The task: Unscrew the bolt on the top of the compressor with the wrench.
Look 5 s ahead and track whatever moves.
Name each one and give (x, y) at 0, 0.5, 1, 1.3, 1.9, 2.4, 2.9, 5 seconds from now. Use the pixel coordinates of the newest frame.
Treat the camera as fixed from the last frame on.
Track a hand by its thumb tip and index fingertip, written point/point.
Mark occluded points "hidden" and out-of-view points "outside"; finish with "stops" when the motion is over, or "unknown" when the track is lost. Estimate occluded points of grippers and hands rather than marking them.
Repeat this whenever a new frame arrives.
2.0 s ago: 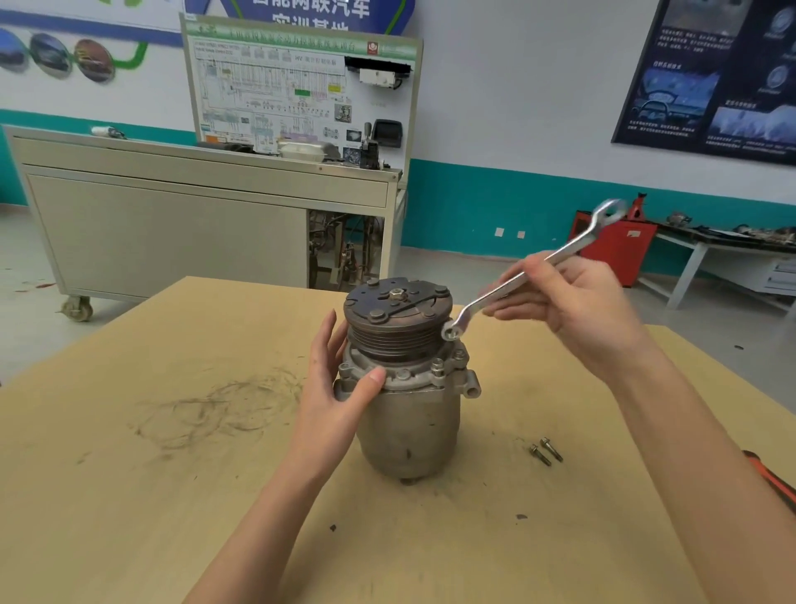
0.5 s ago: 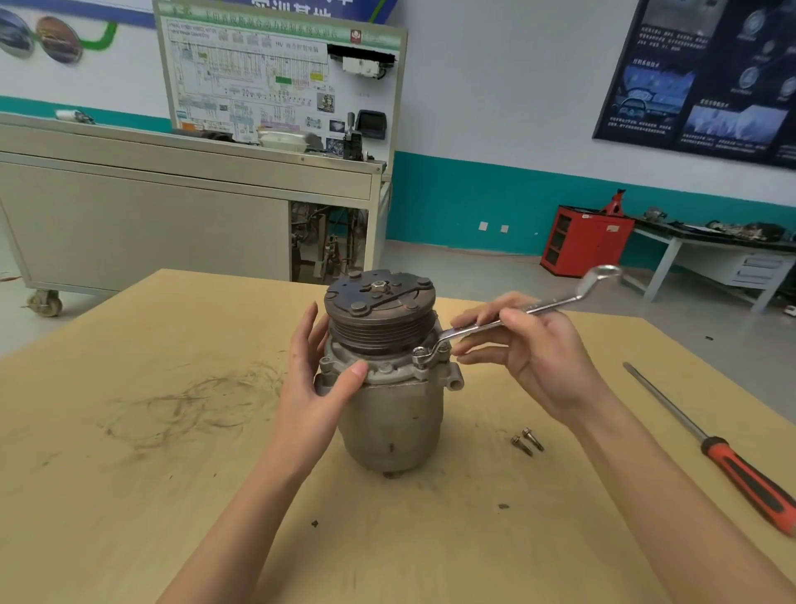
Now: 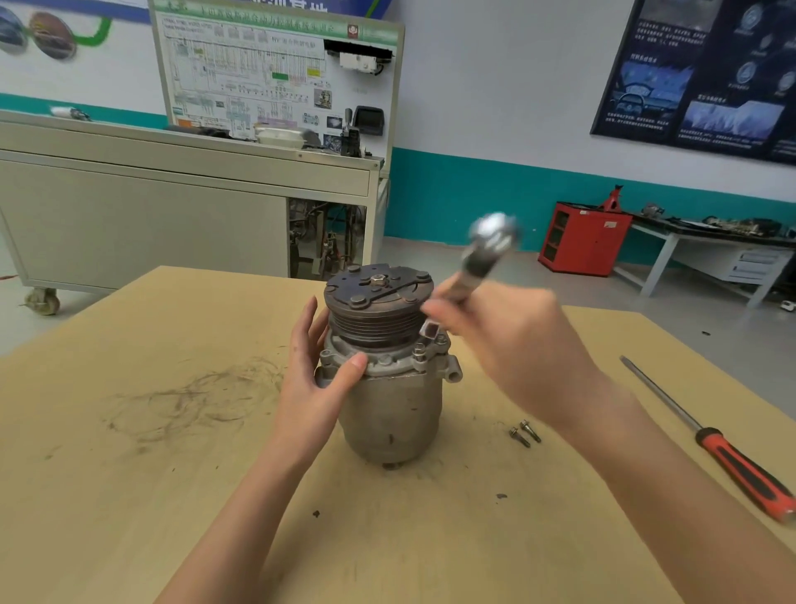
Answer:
silver offset ring wrench: (463, 284) (407, 412) (534, 252) (384, 380) (531, 357) (523, 253) (487, 281) hidden
short steel hex bolt: (419, 355) (419, 355) (419, 355) (419, 353) (419, 348) (418, 352) (467, 313) (504, 430)
right hand: (425, 299)/(435, 306) (391, 371)/(402, 362) (509, 236)/(485, 267) (401, 338)/(409, 356) (490, 322)/(463, 339) (487, 261)/(475, 286) (463, 297)/(465, 298) unknown

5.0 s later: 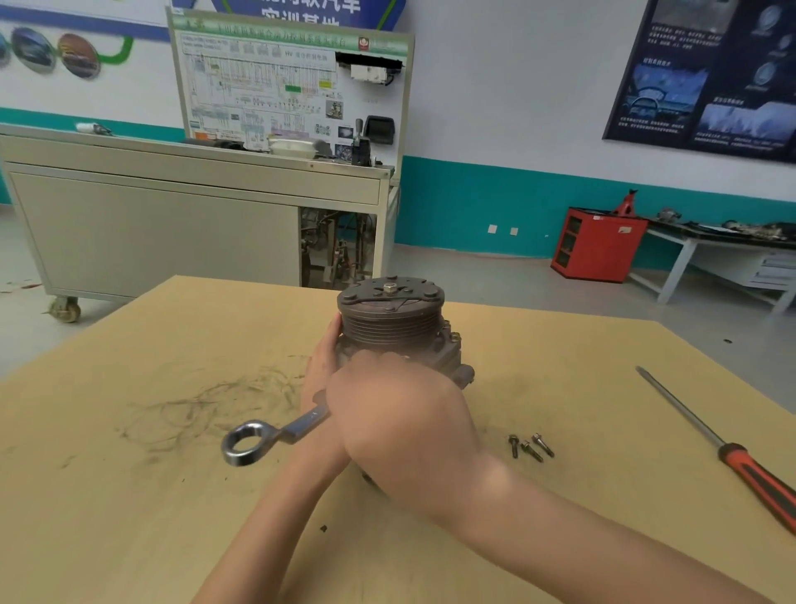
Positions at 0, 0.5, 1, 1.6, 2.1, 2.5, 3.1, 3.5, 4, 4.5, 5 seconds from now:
silver offset ring wrench: hidden hidden (486, 427) (542, 262) (349, 386) (334, 391) (485, 311) (405, 358) (526, 330) (530, 270) (351, 433)

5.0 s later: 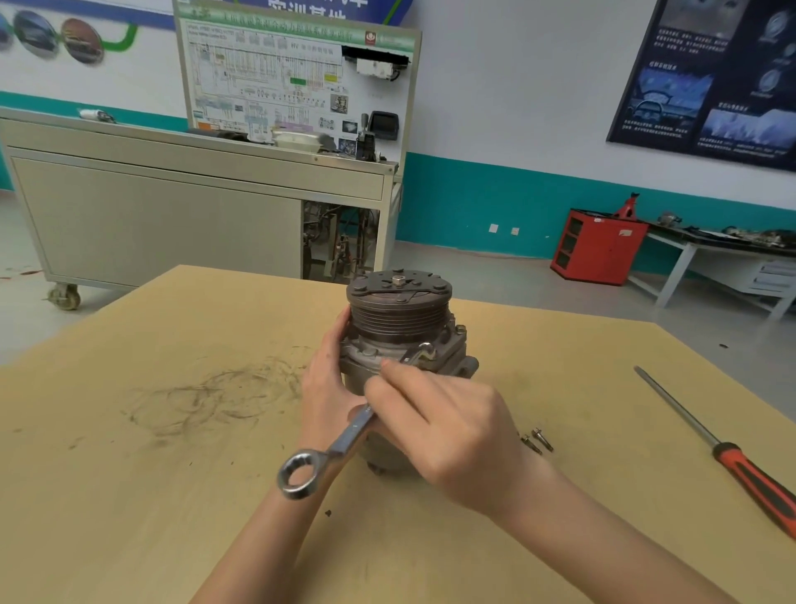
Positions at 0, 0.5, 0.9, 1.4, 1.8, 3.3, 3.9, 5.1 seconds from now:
silver offset ring wrench: (361, 418) (502, 326) (539, 275) (368, 401) (478, 311) (350, 402) (546, 277) (541, 412)
short steel hex bolt: (427, 351) (431, 352) (430, 356) (431, 352) (431, 349) hidden (500, 446) (500, 446)
left hand: (393, 361)/(361, 300) (408, 369)/(353, 302) (409, 371)/(355, 302) (386, 362)/(353, 303) (409, 371)/(354, 301) (376, 363)/(350, 305) (407, 369)/(353, 301) (346, 335)/(326, 286)
right hand: (381, 383)/(383, 375) (506, 314)/(500, 310) (506, 268)/(487, 285) (388, 368)/(393, 368) (483, 294)/(471, 305) (387, 356)/(392, 366) (535, 256)/(520, 272) (519, 427)/(523, 430)

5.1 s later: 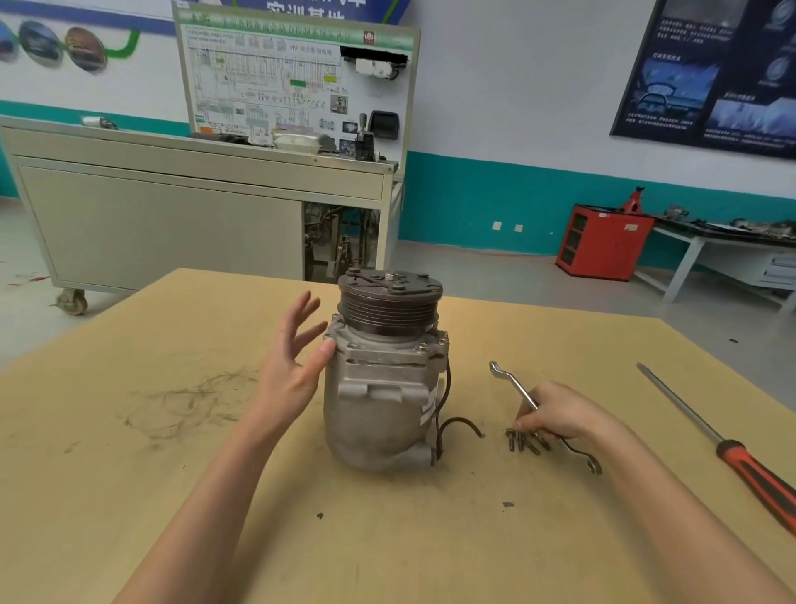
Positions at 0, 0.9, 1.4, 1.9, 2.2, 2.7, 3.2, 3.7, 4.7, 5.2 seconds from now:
silver offset ring wrench: (539, 411) (354, 343) (388, 379) (503, 290) (403, 328) (336, 353) (484, 309) (414, 308) (460, 296) (355, 355)
left hand: (336, 336)/(316, 287) (388, 356)/(322, 290) (394, 368)/(325, 294) (381, 361)/(327, 292) (379, 364)/(329, 293) (378, 359)/(328, 291) (376, 359)/(326, 291) (379, 362)/(328, 294) stops
right hand: (516, 427)/(520, 429) (373, 330)/(381, 337) (400, 340)/(396, 347) (502, 278)/(480, 288) (406, 327)/(411, 332) (388, 326)/(375, 345) (478, 303)/(459, 311) (403, 320)/(419, 323) (428, 306)/(430, 310) (383, 330)/(392, 348)

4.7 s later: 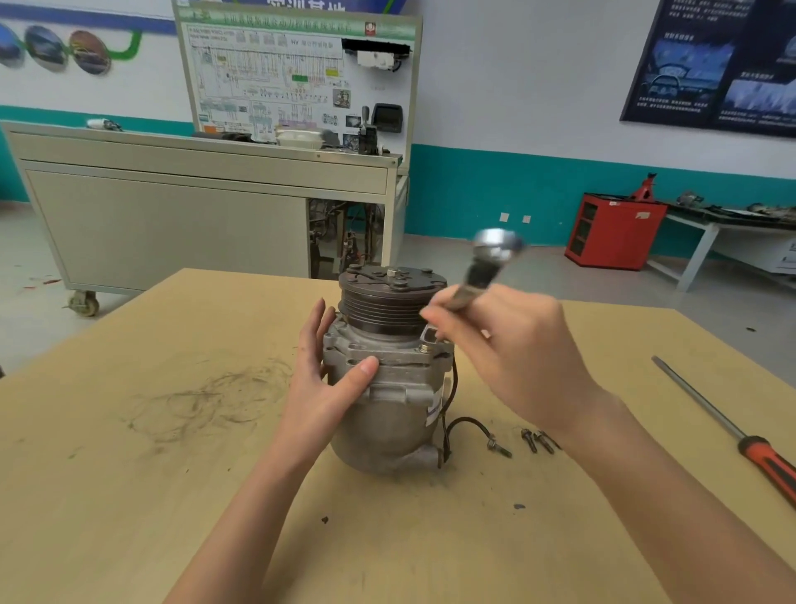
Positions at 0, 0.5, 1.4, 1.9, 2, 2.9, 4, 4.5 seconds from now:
silver offset ring wrench: (464, 294) (354, 359) (409, 278) (480, 351) (525, 308) (323, 340) (544, 257) (518, 285)
left hand: (380, 363)/(328, 293) (377, 369)/(326, 292) (379, 364)/(327, 293) (386, 362)/(326, 294) (377, 361)/(324, 292) (383, 360)/(324, 293) (372, 360)/(329, 291) (354, 349)/(350, 320)
right hand: (429, 306)/(432, 310) (383, 332)/(393, 350) (394, 307)/(413, 305) (432, 331)/(419, 346) (488, 297)/(465, 317) (372, 332)/(368, 337) (500, 252)/(471, 284) unknown

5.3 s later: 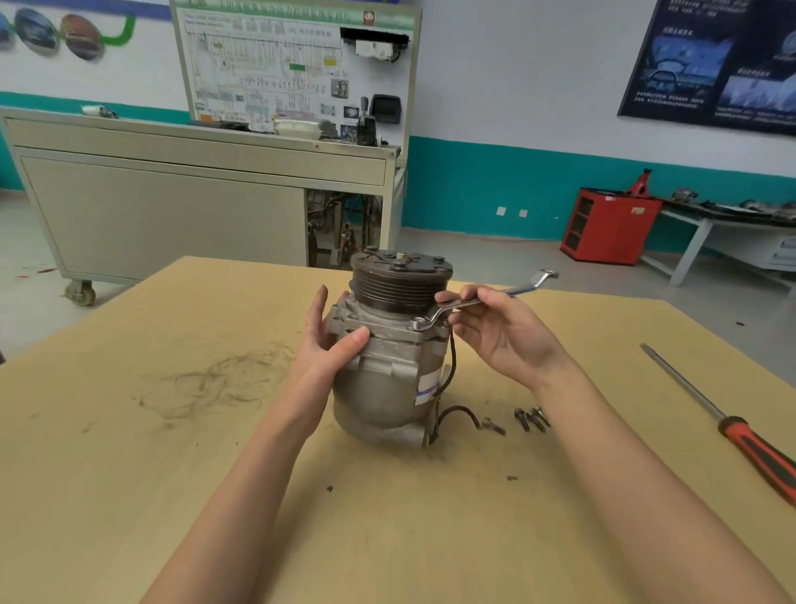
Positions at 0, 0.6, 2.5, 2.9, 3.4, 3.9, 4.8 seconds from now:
silver offset ring wrench: (485, 299) (334, 305) (527, 325) (506, 273) (334, 296) (331, 334) (427, 230)
left hand: (376, 336)/(333, 280) (372, 341)/(342, 298) (377, 340)/(336, 284) (373, 337)/(333, 283) (374, 335)/(343, 292) (373, 342)/(333, 286) (373, 340)/(334, 284)
right hand: (473, 284)/(458, 293) (366, 316)/(373, 322) (463, 297)/(436, 312) (503, 256)/(468, 277) (365, 308)/(378, 306) (382, 307)/(377, 325) (400, 253)/(424, 263)

